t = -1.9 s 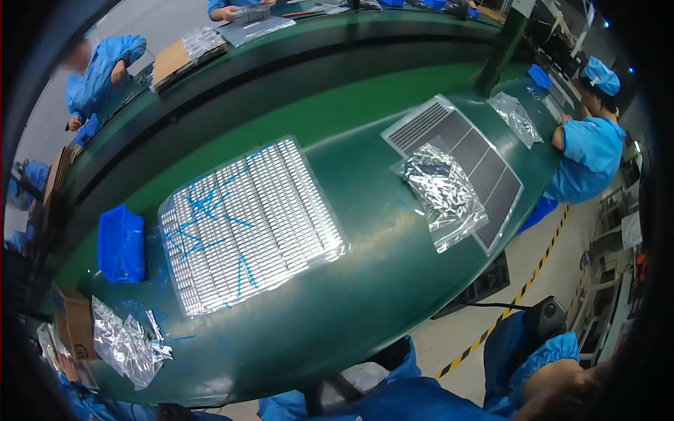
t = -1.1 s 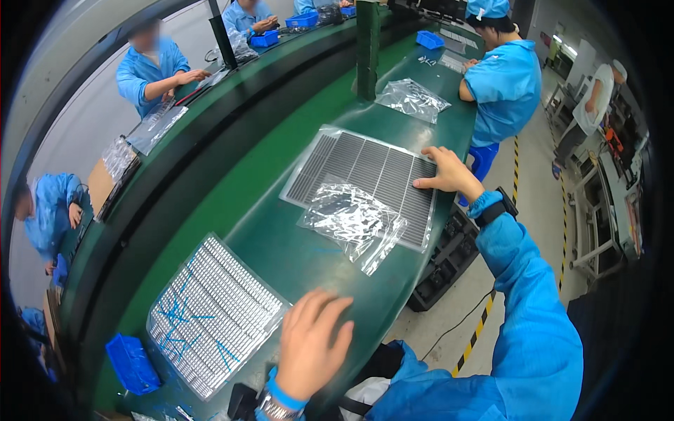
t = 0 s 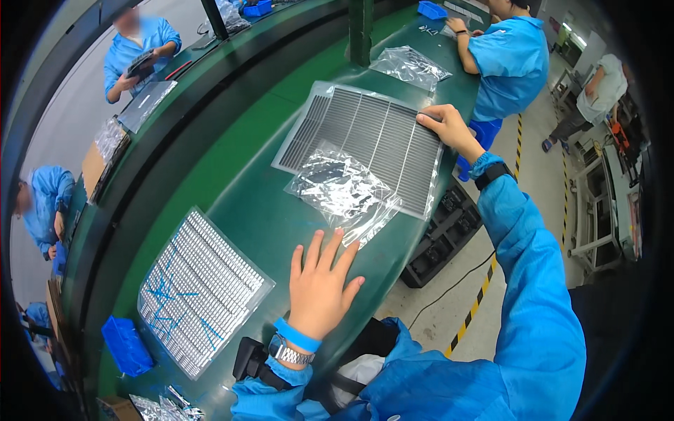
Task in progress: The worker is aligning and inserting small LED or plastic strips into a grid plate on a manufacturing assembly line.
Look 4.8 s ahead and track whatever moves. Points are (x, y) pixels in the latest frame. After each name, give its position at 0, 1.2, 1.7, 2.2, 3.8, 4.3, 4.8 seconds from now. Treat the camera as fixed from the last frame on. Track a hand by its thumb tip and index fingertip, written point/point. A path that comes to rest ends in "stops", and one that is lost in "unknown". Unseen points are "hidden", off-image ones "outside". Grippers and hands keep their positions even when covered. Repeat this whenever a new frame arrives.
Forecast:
clear sheet with black stripe grid: (369, 145) (365, 127) (365, 127) (365, 127) (365, 127) (364, 125) (362, 82)
left hand: (359, 280)/(356, 243) (349, 285)/(329, 253) stops
right hand: (416, 119)/(417, 117) (321, 182)/(304, 153) (394, 185)/(384, 149) (401, 186)/(384, 150) (409, 184)/(376, 154) (411, 173)/(358, 144) (396, 86)/(393, 80)

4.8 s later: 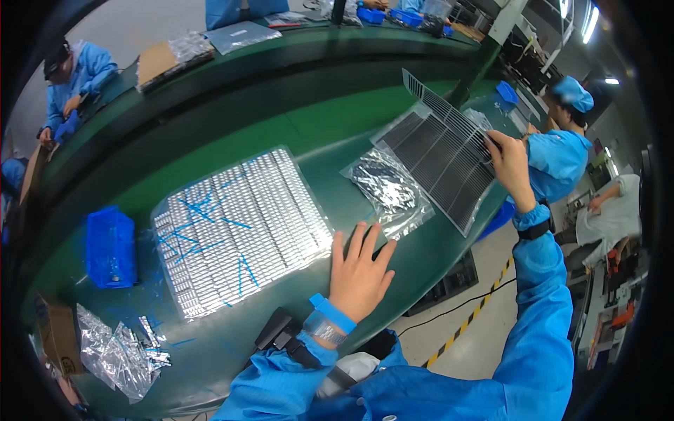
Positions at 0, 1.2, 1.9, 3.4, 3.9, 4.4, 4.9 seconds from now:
clear sheet with black stripe grid: (453, 124) (296, 156) (248, 289) (269, 303) stops
left hand: (390, 271)/(393, 242) (309, 235)/(287, 188) (248, 335)/(228, 284) (242, 342)/(201, 307) (160, 341)/(154, 343) (158, 332)/(152, 331) (148, 330)/(144, 324)
right hand: (486, 141)/(485, 136) (347, 220)/(324, 204) (316, 235)/(301, 214) (314, 262)/(331, 266) (311, 260)/(315, 252) (293, 264)/(294, 255) (353, 231)/(346, 216)

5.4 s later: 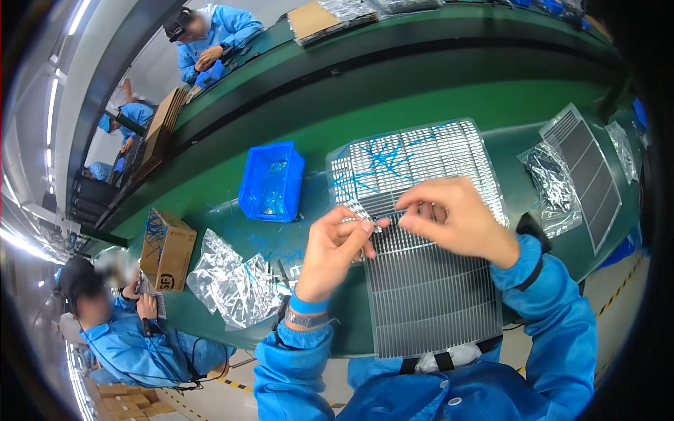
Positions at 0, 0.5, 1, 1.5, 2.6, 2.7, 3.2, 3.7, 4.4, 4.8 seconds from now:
thin white LED strip: (364, 217) (388, 222) (395, 231) (396, 230) (405, 241) (407, 237) (411, 237) (409, 243) (420, 252) (433, 246)
small block of joined LED strips: (360, 214) (382, 218) (390, 227) (390, 229) (312, 242) stops
left hand: (370, 222)/(366, 228) (394, 235)/(383, 228) (396, 242)/(384, 223) (398, 242)/(384, 225) (320, 259)/(305, 246) (314, 260)/(299, 245) (413, 241)/(408, 240) (413, 242)/(411, 240) (418, 259)/(417, 252) (410, 246)/(412, 248)
right hand: (406, 218)/(409, 206) (402, 234)/(405, 232) (407, 233)/(411, 234) (406, 235)/(409, 232) (424, 241)/(431, 239) (426, 238)/(432, 237) (424, 240)/(425, 232) (425, 241)/(422, 236) (429, 240)/(427, 238) (426, 245)/(421, 240)

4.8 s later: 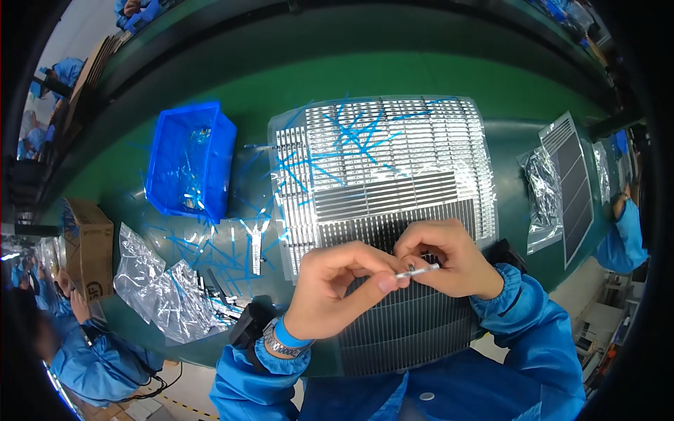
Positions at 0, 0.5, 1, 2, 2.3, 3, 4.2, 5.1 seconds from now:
thin white LED strip: (417, 272) (398, 255) (420, 199) (385, 222) (360, 195) (355, 209) stops
left hand: (391, 275)/(392, 276) (376, 261)/(379, 264) (97, 361)/(101, 297) (382, 316)/(400, 266) (373, 284)/(362, 250) (337, 258)/(336, 240) (336, 255)/(334, 235) unknown
right hand: (404, 263)/(399, 255) (413, 253)/(414, 241) (448, 195)/(450, 189) (419, 211)/(420, 204) (389, 192)/(388, 184) (387, 211)/(381, 195) stops

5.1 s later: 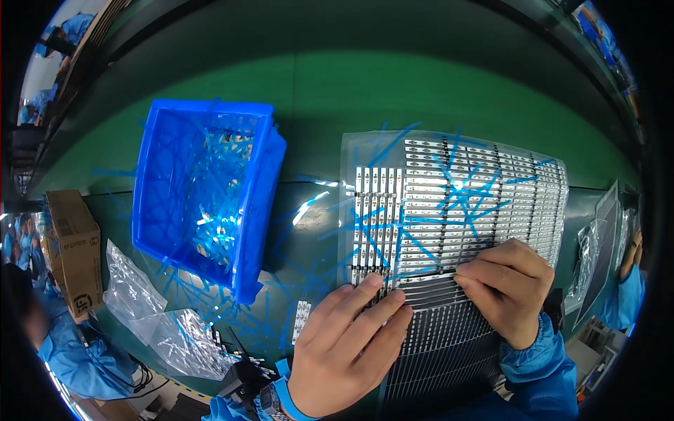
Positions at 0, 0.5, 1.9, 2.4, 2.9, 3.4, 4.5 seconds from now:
small block of joined LED strips: (301, 321) (301, 321) (301, 321) (301, 321) (301, 321) (301, 321) (297, 298)
right hand: (458, 284)/(464, 268) (457, 286)/(461, 270) (452, 287)/(456, 272) (452, 285)/(457, 268) (461, 284)/(456, 269) (468, 275)/(454, 266) (463, 267)/(454, 260)

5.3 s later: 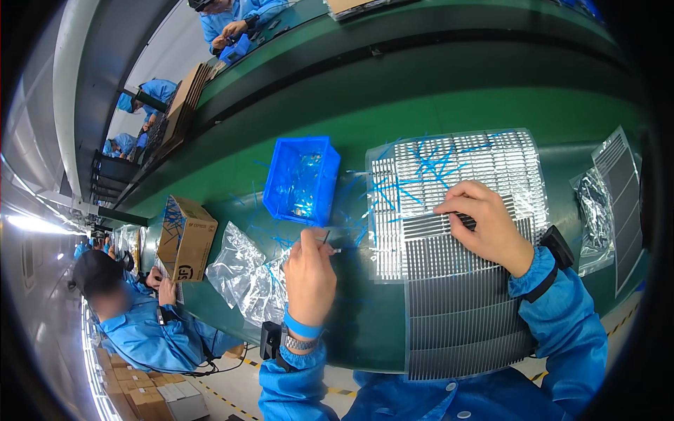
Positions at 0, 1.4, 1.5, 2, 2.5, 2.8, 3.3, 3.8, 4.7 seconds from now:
thin white LED strip: (324, 240) (445, 242) (446, 250) (435, 250) (428, 248) (434, 249) (434, 249) (445, 257) (445, 236)
left hand: (320, 245)/(322, 242) (438, 255)/(443, 230) (449, 258)/(442, 248) (432, 254)/(429, 248) (433, 250)/(430, 244) (437, 250)/(434, 244) (435, 251)/(433, 245) (442, 261)/(441, 252) (430, 251)/(427, 251)
right hand: (455, 218)/(443, 212) (447, 248)/(451, 238) (448, 253)/(450, 240) (440, 253)/(442, 243) (444, 248)/(443, 241) (449, 248)/(447, 241) (449, 248)/(448, 241) (454, 247)/(453, 243) (455, 234)/(452, 219)

